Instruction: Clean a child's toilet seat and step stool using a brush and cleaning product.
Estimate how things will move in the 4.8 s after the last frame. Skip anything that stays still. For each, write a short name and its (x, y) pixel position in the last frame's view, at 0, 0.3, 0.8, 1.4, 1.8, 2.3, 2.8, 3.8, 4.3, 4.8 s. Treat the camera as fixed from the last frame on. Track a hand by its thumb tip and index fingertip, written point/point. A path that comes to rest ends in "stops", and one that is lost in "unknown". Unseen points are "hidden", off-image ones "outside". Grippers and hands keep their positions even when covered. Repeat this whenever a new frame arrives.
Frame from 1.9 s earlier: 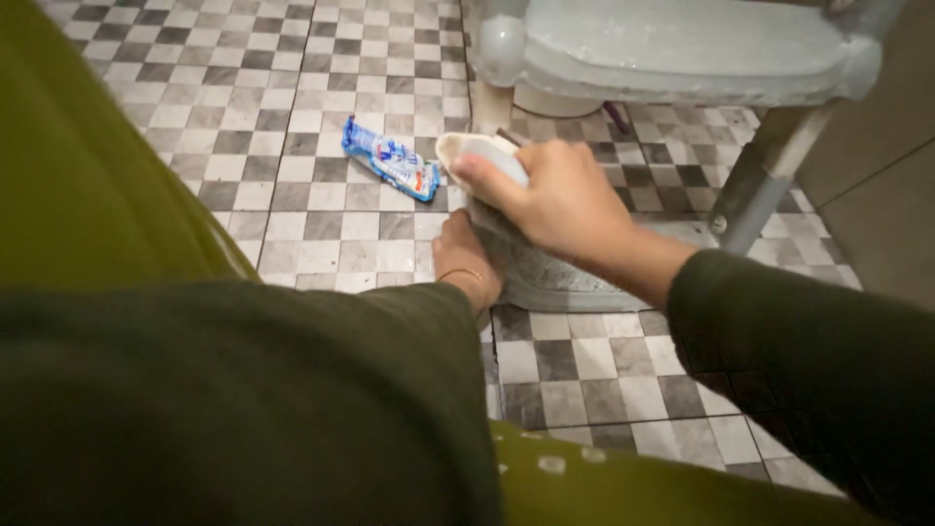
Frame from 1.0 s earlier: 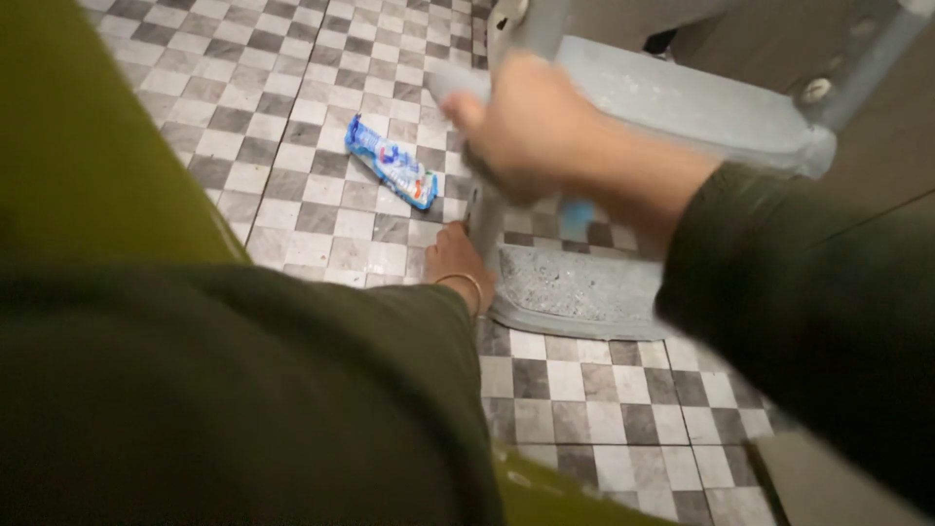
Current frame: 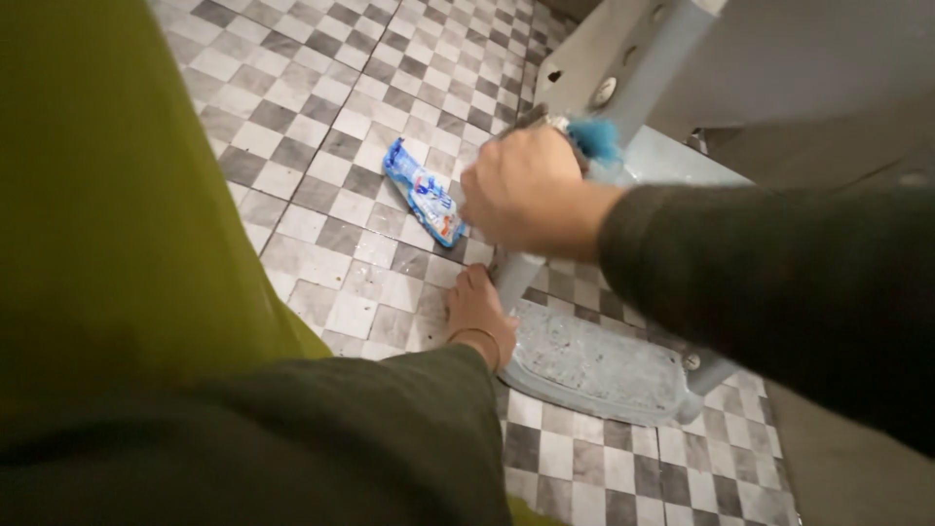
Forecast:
white scrub brush with grey handle and blue tuft: (538, 134) (506, 180) (550, 198) (502, 173) (511, 189) (506, 189) (509, 189) (504, 280) (500, 287) (507, 281)
left hand: (516, 318)/(484, 272) (519, 315)/(489, 270) (513, 316)/(478, 271) (514, 317)/(486, 273) (515, 324)/(489, 273) (521, 331)/(487, 282) (515, 325)/(484, 275) (485, 323)/(450, 318) (411, 239)/(402, 256) (424, 240)/(407, 248)
right hand: (471, 221)/(501, 201) (427, 238)/(464, 229) (526, 185)/(568, 233) (447, 175)/(456, 217) (498, 139)/(482, 165) (496, 134)/(480, 170) (504, 140)/(489, 157) (512, 229)/(514, 266) (476, 270)/(489, 283) (508, 233)/(499, 250)

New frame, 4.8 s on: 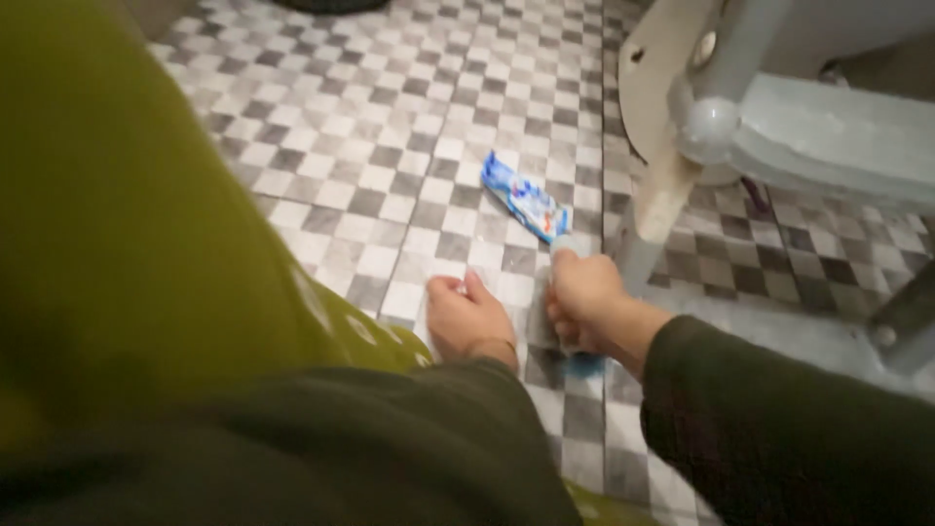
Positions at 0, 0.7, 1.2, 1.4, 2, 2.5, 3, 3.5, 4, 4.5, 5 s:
white scrub brush with grey handle and blue tuft: (570, 304) (671, 410) (601, 328) (565, 316) (603, 343) (732, 345) (896, 360) (910, 365) (858, 428) (934, 365) outside
left hand: (475, 275)/(459, 286) (487, 271)/(470, 280) (492, 261)/(477, 267) (484, 256)/(472, 263) (476, 258)/(471, 266) (641, 283)/(596, 246) (542, 271)/(529, 247) (563, 305)/(555, 279) (697, 375)/(664, 329) (669, 353)/(662, 307) (660, 341)/(658, 309)
right hand: (563, 251)/(556, 273) (642, 334)/(670, 389) (539, 348)/(563, 355) (541, 265)/(560, 306) (591, 282)/(619, 331) (720, 330)/(720, 356) (853, 369)/(860, 386) outside outside/(927, 371) outside (917, 299)/(902, 345)

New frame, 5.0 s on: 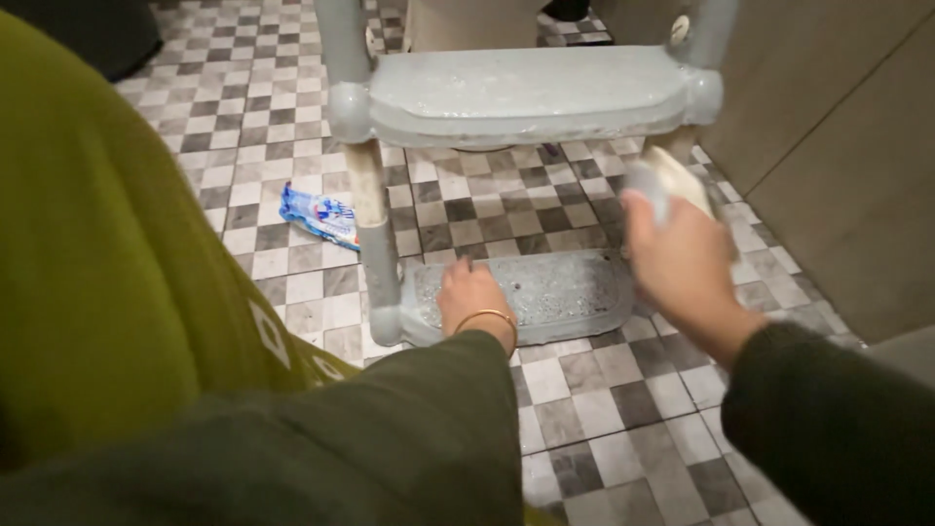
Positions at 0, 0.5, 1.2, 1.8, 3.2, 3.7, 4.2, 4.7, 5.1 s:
white scrub brush with grey handle and blue tuft: (672, 205) (624, 259) (626, 267) (636, 253) (470, 258) (495, 312) (570, 318) (668, 316) (660, 323)
left hand: (499, 303)/(488, 275) (518, 323)/(488, 268) (519, 321)/(490, 270) (513, 314)/(479, 262) (417, 296)/(406, 281) (419, 292)/(411, 274) (438, 301)/(403, 288) (439, 300)/(402, 290) (436, 299)/(409, 297)
right hand: (630, 196)/(654, 235) (600, 212)/(609, 252) (631, 209)/(629, 238) (586, 241)/(611, 261) (479, 196)/(485, 228) (514, 248)/(513, 295) (544, 306)/(542, 327) (695, 260)/(666, 313) (678, 274)/(678, 297)

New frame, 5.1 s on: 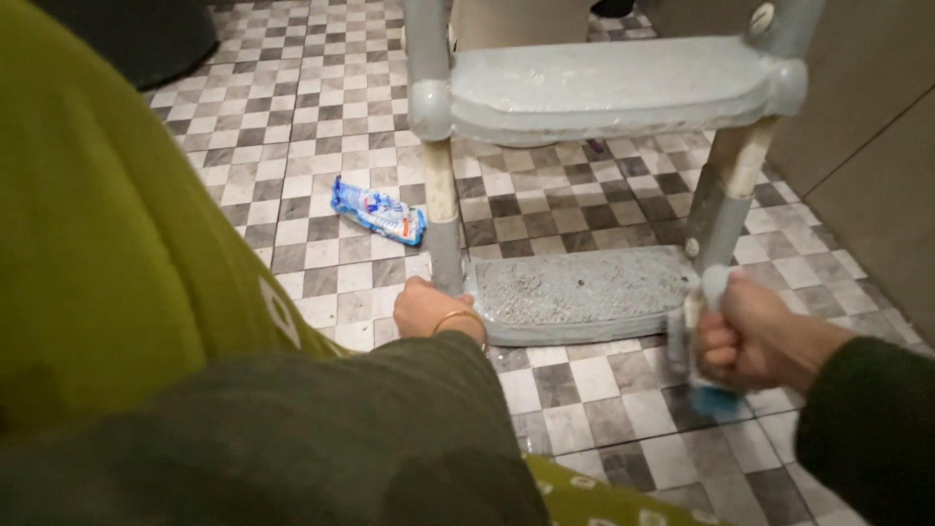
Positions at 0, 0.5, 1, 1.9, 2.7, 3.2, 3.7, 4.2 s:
white scrub brush with grey handle and blue tuft: (701, 339) (763, 329) (715, 341) (549, 278) (496, 277) (573, 252) (634, 252) (528, 244)
left hand: (465, 304)/(437, 301) (565, 304)/(556, 281) (570, 319)/(564, 295) (448, 295)/(441, 286) (446, 290)/(434, 283) (449, 283)/(434, 277) (447, 284)/(435, 283) (457, 290)/(443, 285)
right hand: (723, 288)/(723, 313) (828, 299)/(807, 324) (779, 293)/(720, 338) (503, 274)/(529, 307) (514, 242)/(518, 250) (549, 196)/(572, 243) (599, 236)/(624, 281) (489, 238)/(520, 257)

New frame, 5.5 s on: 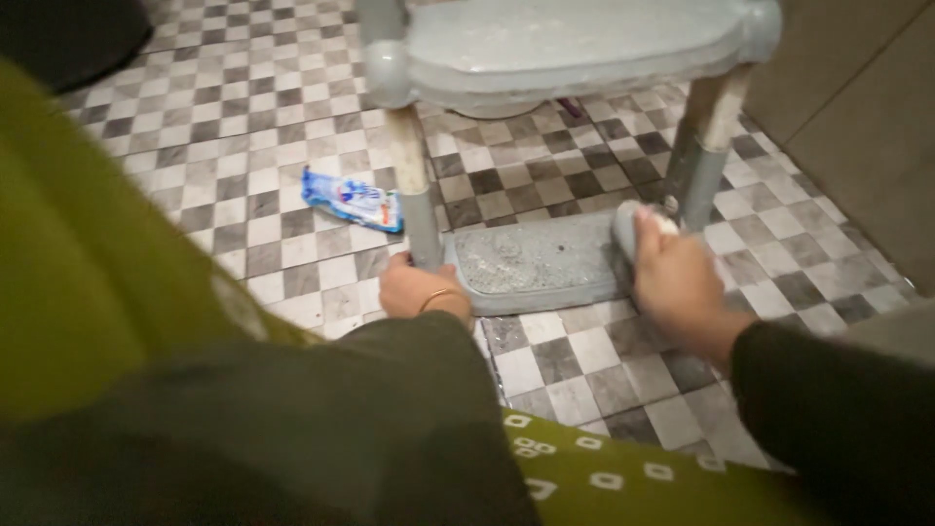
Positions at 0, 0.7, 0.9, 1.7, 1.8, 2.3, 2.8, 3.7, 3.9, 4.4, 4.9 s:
white scrub brush with grey handle and blue tuft: (646, 251) (606, 272) (616, 265) (554, 312) (641, 308) (536, 311) (682, 253) (548, 251) (665, 219) (626, 225) (435, 80)
left hand: (453, 271)/(414, 261) (446, 267)/(411, 258) (446, 270)/(407, 260) (440, 270)/(414, 262) (427, 269)/(408, 262) (444, 277)/(411, 260) (427, 276)/(407, 265) (425, 268)/(413, 261) (427, 268)/(416, 263) (411, 260)/(403, 254) (299, 71)/(349, 74)
right hand: (640, 214)/(639, 259) (576, 279)/(590, 299) (588, 274)/(604, 308) (532, 351)/(561, 340) (623, 337)/(648, 336) (504, 348)/(558, 351) (663, 244)/(682, 286) (513, 268)/(547, 293) (619, 201)/(637, 254) (592, 206)/(620, 247) outside/(443, 52)

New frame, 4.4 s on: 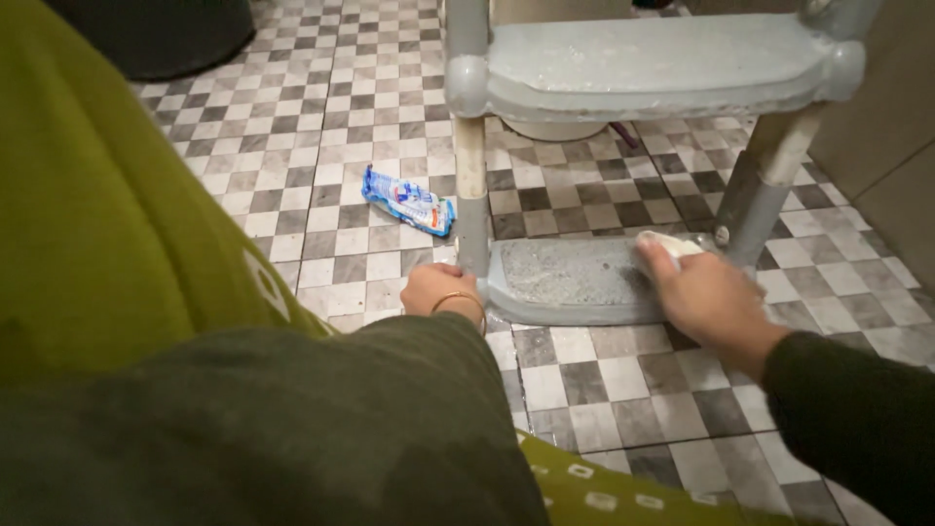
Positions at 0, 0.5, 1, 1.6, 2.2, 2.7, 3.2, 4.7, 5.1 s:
white scrub brush with grey handle and blue tuft: (679, 266) (521, 117) (495, 176) (580, 218) (837, 160) (825, 168) (791, 177) (876, 53) (841, 164)
left hand: (464, 275)/(457, 270) (392, 98)/(433, 103) (357, 132)/(407, 145) (399, 184)/(434, 214) (641, 121)/(619, 169) (635, 121)/(621, 150) (752, 154)/(744, 68) (691, 140)/(734, 68) (700, 156)/(742, 74)
right hand: (647, 244)/(671, 286) (559, 8)/(531, 94) (505, 94)/(517, 175) (591, 154)/(582, 228) (927, 58)/(855, 140) outside/(841, 156) (906, 90)/(818, 169) outside/(886, 78) outside/(864, 177)

